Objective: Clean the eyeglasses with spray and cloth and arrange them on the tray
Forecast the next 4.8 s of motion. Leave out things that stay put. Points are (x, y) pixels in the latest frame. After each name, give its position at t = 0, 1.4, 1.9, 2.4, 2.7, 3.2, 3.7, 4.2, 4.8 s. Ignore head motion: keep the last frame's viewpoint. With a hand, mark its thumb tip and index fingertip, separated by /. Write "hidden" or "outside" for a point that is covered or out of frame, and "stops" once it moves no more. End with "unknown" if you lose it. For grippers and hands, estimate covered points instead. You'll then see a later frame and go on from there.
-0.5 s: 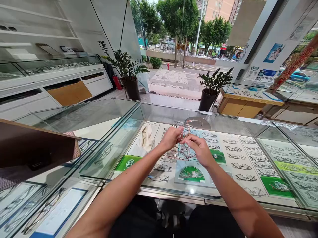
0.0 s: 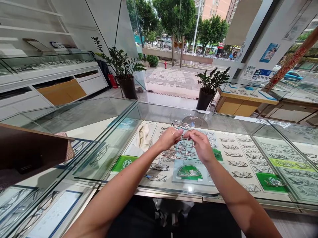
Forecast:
small white spray bottle: (176, 135) hidden hidden (127, 119) stops
beige cleaning cloth: (144, 136) (144, 136) (144, 136) (144, 136) (144, 136) (144, 136) (160, 119) (183, 127) (179, 132)
right hand: (190, 133)/(186, 138) (192, 131)/(189, 136) (192, 131)/(189, 135) (193, 131)/(189, 135) (192, 131)/(189, 135) (193, 131)/(189, 135) (197, 129)/(192, 134) (189, 133)/(184, 139) (185, 138)/(182, 145)

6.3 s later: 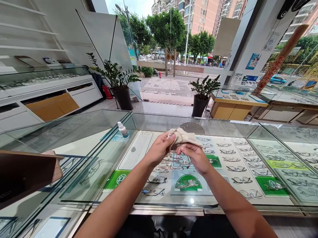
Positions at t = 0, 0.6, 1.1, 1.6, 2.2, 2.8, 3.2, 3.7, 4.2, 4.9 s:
thin metal-framed eyeglasses: (178, 143) (178, 143) (184, 136) (186, 139) (183, 141) (185, 144) (185, 143) (194, 131) (193, 134) (192, 119)
beige cleaning cloth: (183, 138) (181, 137) (180, 136) (186, 150) (185, 150) (186, 152) (185, 150) (148, 127) (147, 141) hidden
left hand: (179, 137)/(181, 140) (182, 137)/(181, 136) (172, 129)/(180, 132) (191, 148)/(192, 147) (188, 142)/(190, 141) (186, 140)/(190, 143) (182, 135)/(185, 144) (146, 117)/(146, 125) (150, 132)/(144, 133) (193, 122)/(187, 99)
right hand: (180, 148)/(177, 155) (180, 146)/(176, 153) (199, 137)/(192, 139) (192, 137)/(187, 138) (188, 140)/(183, 139) (189, 139)/(188, 141) (189, 139)/(188, 139) (205, 131)/(203, 131) (202, 131)/(199, 133) (203, 112)/(202, 119)

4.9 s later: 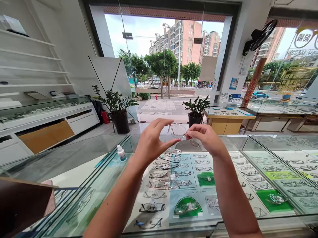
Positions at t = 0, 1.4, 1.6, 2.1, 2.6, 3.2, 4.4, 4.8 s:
thin metal-framed eyeglasses: (180, 138) (172, 126) stops
left hand: (181, 140)/(175, 123) (171, 130)/(164, 120) stops
right hand: (187, 132)/(187, 137) (180, 130)/(186, 120) (180, 130)/(186, 120) (180, 128)/(185, 118) stops

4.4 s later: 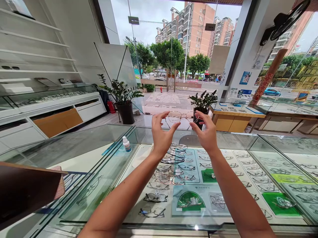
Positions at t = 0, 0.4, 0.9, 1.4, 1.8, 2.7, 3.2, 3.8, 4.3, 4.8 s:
thin metal-framed eyeglasses: (180, 121) (180, 120) (183, 116) (182, 117) (184, 119) (185, 129) (172, 125) (152, 151) (171, 190) (173, 184)
left hand: (179, 122)/(170, 113) (179, 122)/(170, 113) (177, 122)/(168, 109) (178, 122)/(169, 109) (180, 124)/(174, 111) (183, 132)/(182, 114) (174, 135)/(174, 136) (151, 153)/(150, 156) (165, 201)/(162, 205) (167, 194)/(166, 198)
right hand: (191, 123)/(195, 111) (191, 123)/(195, 111) (205, 116)/(201, 114) (204, 115)/(196, 115) (203, 117)/(200, 113) (189, 127)/(188, 129) (182, 131)/(180, 133) (175, 152)/(174, 153) (171, 183)/(174, 181) (172, 171)/(174, 173)

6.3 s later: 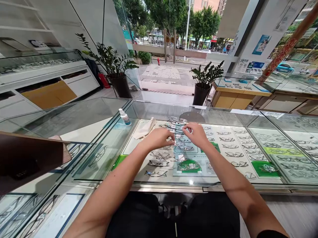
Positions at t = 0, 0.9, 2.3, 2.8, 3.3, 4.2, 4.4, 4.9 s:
thin metal-framed eyeglasses: (176, 136) (185, 78) (181, 86) (182, 89) (163, 77) (183, 89) (189, 88) (193, 86)
small white spray bottle: (124, 117) (124, 117) (124, 117) (124, 117) (124, 117) (124, 117) (124, 117) (132, 105)
left hand: (174, 143)/(173, 142) (187, 79)/(183, 82) (183, 87)/(178, 93) (184, 89)/(180, 93) (166, 74)/(162, 81) (186, 90)/(184, 96) (171, 81)/(173, 84) unknown
right hand: (183, 129)/(183, 132) (192, 95)/(190, 94) (197, 89)/(193, 83) (191, 93)/(189, 84) (192, 97)/(192, 95) (181, 94)/(179, 92) (186, 92)/(185, 90) (190, 90)/(187, 90)

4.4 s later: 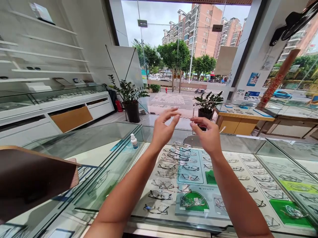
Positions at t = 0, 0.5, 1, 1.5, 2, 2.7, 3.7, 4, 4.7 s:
thin metal-framed eyeglasses: (193, 120) (196, 119) (200, 119) (189, 124) (180, 131) (190, 133) (184, 133) (187, 132) (187, 131)
small white spray bottle: (134, 141) (147, 130) (160, 118) (168, 127) (173, 130) (181, 135) (177, 132) (156, 121) (140, 137)
right hand: (191, 124)/(190, 121) (194, 122)/(192, 122) (197, 120)/(196, 121) (188, 124)/(189, 128) (180, 133)/(181, 136) (190, 123)/(191, 127) (184, 133)/(187, 136) (186, 131)/(189, 134) (186, 131)/(188, 134)

